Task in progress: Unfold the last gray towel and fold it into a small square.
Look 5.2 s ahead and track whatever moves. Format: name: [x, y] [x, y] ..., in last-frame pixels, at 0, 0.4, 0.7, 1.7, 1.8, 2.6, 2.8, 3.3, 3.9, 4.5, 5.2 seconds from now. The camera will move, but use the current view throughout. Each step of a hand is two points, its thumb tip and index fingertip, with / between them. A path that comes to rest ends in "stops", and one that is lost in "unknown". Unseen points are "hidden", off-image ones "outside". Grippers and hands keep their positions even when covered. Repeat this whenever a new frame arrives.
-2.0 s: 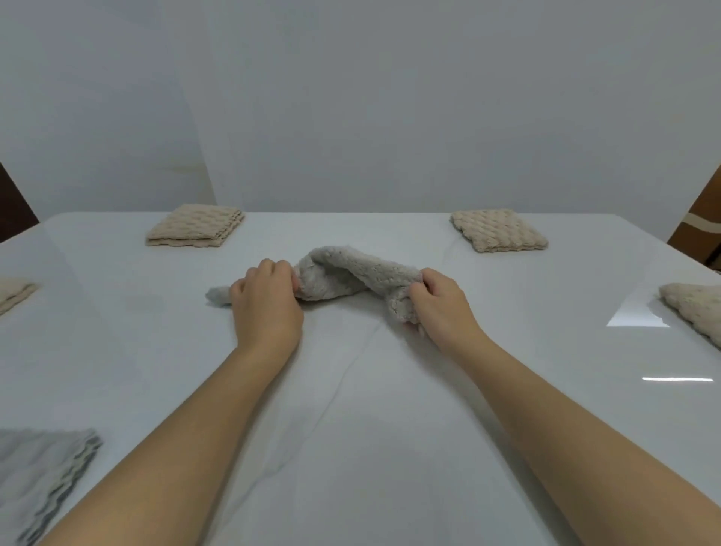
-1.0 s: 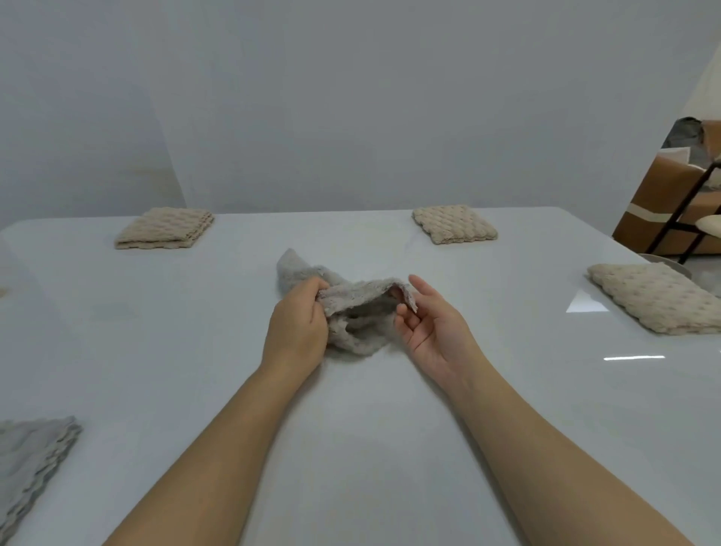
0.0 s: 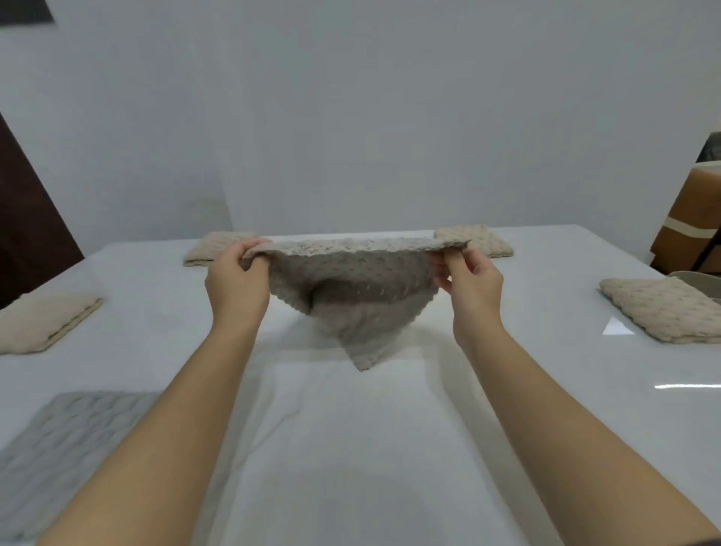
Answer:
light gray textured towel: [356, 287] [358, 286] [374, 357] [368, 368] [367, 367] [366, 365] [364, 356] [363, 360] [364, 382] [360, 374] [358, 373]
left hand: [259, 255]/[272, 247] [235, 210]/[242, 228] [261, 242]/[261, 273] [341, 338]/[326, 311] [335, 344]/[320, 317] [325, 426]/[335, 415] [281, 401]/[299, 384] [268, 370]/[277, 374] [255, 358]/[258, 367] [272, 355]/[271, 347] [265, 355]/[270, 352]
right hand: [447, 249]/[439, 257] [479, 215]/[482, 234] [460, 246]/[464, 254] [384, 340]/[395, 309] [390, 345]/[401, 311] [402, 411]/[373, 391] [437, 386]/[405, 363] [470, 361]/[458, 354] [454, 330]/[469, 351] [436, 335]/[437, 334] [438, 333]/[445, 329]

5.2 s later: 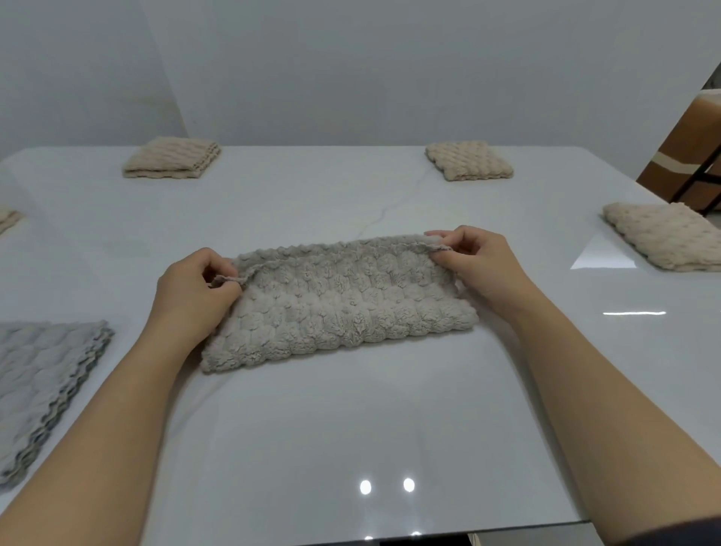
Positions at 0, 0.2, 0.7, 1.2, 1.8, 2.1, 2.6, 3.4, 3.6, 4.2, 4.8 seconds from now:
light gray textured towel: [340, 302] [339, 305] [340, 299] [341, 288] [342, 286] [356, 304] [359, 289] [357, 290] [353, 290] [349, 290] [360, 290]
left hand: [229, 282]/[235, 278] [229, 283]/[236, 281] [238, 259]/[234, 249] [226, 239]/[217, 243] [216, 246]/[214, 243] [185, 231]/[193, 231] [260, 246]/[256, 250] [297, 279]/[280, 247] [298, 279]/[279, 246] [296, 280]/[277, 248] [387, 277]/[370, 242]
right hand: [431, 259]/[441, 254] [428, 267]/[440, 260] [439, 256]/[453, 247] [445, 233]/[463, 236] [460, 225]/[459, 224] [502, 211]/[493, 215] [453, 240]/[456, 244] [413, 273]/[418, 244] [358, 266]/[364, 229] [402, 272]/[412, 242] [410, 271]/[425, 241]

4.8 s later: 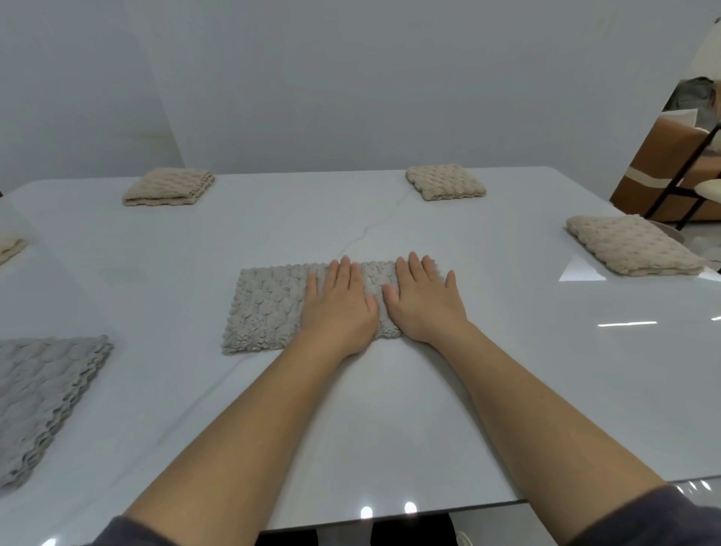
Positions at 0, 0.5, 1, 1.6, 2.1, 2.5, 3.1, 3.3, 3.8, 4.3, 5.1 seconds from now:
light gray textured towel: [344, 302] [345, 301] [343, 302] [340, 301] [342, 301] [343, 301] [333, 302] [334, 303] [323, 302] [374, 289] [383, 298]
left hand: [367, 289]/[352, 258] [336, 282]/[320, 253] [297, 293]/[277, 265] [295, 291]/[275, 262] [296, 292]/[276, 263] [299, 284]/[281, 253] [274, 292]/[255, 274] [238, 278]/[227, 291] [247, 278]/[232, 287] [335, 233]/[346, 238] [378, 282]/[371, 252]
right hand: [389, 282]/[403, 255] [390, 282]/[403, 255] [390, 284]/[402, 257] [332, 291]/[338, 258] [381, 281]/[393, 252] [387, 273]/[399, 243] [386, 284]/[393, 254] [345, 288]/[350, 257] [325, 298]/[334, 266] [411, 229]/[364, 251] [411, 262]/[410, 250]

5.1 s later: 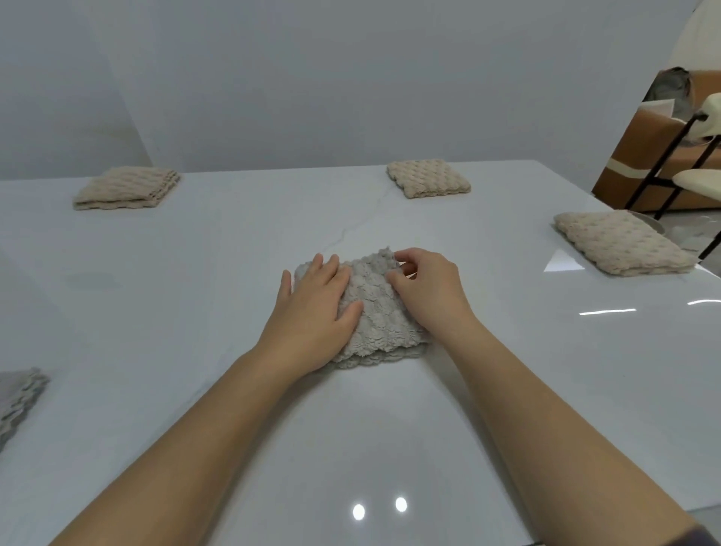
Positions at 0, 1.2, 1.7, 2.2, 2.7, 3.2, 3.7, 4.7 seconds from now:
light gray textured towel: [363, 310] [361, 342] [359, 343] [358, 343] [355, 344] [358, 342] [355, 347] [358, 349]
left hand: [356, 293]/[348, 259] [321, 332]/[293, 333] [323, 334]/[298, 329] [304, 328]/[288, 332] [289, 320]/[283, 291] [335, 319]/[336, 282] [346, 322]/[355, 283] [349, 320]/[348, 274]
right hand: [391, 269]/[391, 255] [341, 295]/[351, 266] [341, 293]/[350, 267] [342, 291]/[350, 269] [359, 282]/[361, 288] [447, 298]/[435, 290] [382, 357]/[364, 365] [428, 341]/[422, 333]

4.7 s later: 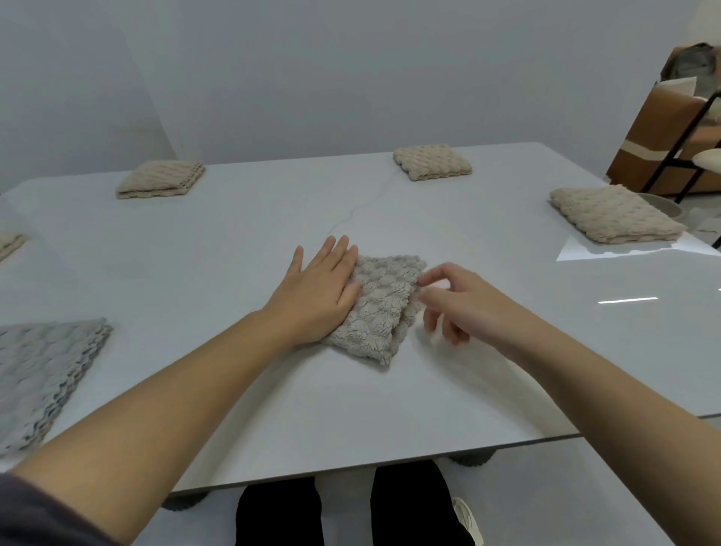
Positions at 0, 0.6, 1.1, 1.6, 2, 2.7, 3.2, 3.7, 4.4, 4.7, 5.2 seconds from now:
light gray textured towel: [363, 304] [356, 310] [353, 303] [346, 297] [342, 298] [344, 297] [345, 298] [344, 303] [460, 339] [501, 338] [496, 341]
left hand: [355, 280]/[354, 242] [379, 311]/[365, 268] [302, 323]/[321, 293] [330, 276]/[318, 241] [326, 285]/[316, 254] [328, 283]/[322, 245] [327, 287]/[330, 250] [328, 290]/[324, 257] [442, 331]/[423, 286] [487, 331]/[465, 286] [483, 335]/[468, 290]
right hand: [421, 293]/[417, 288] [384, 284]/[386, 253] [389, 268]/[388, 240] [356, 269]/[362, 235] [354, 274]/[360, 248] [352, 281]/[355, 251] [353, 281]/[360, 249] [353, 285]/[357, 253] [466, 320]/[458, 281] [506, 319]/[495, 282] [497, 327]/[486, 286]

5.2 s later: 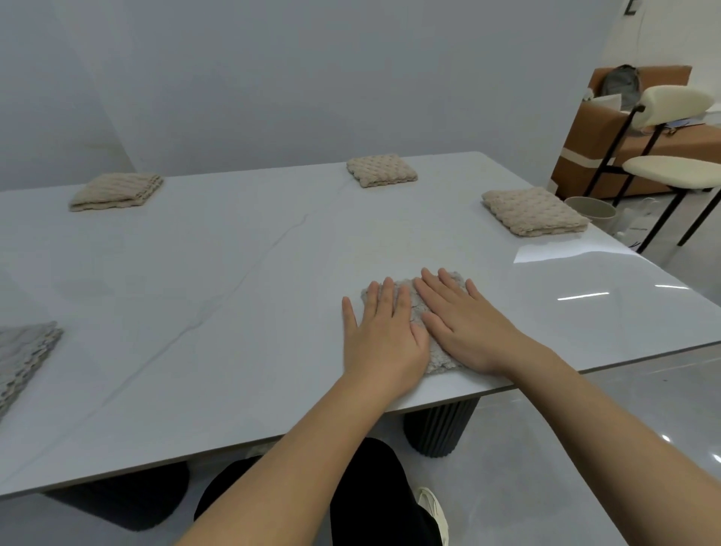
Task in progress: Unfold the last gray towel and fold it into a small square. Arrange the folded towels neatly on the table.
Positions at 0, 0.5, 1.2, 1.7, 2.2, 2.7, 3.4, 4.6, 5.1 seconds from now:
left hand: [412, 316]/[401, 279] [385, 312]/[373, 275] [218, 314]/[210, 282] [216, 314]/[209, 282] [211, 312]/[203, 280] [226, 330]/[216, 301] [229, 332]/[216, 304] outside outside
right hand: [425, 309]/[417, 275] [423, 302]/[416, 271] [266, 304]/[272, 274] [265, 304]/[270, 274] [265, 306]/[269, 275] [267, 313]/[276, 284] [271, 319]/[282, 294] outside/[28, 332] outside/[27, 345]

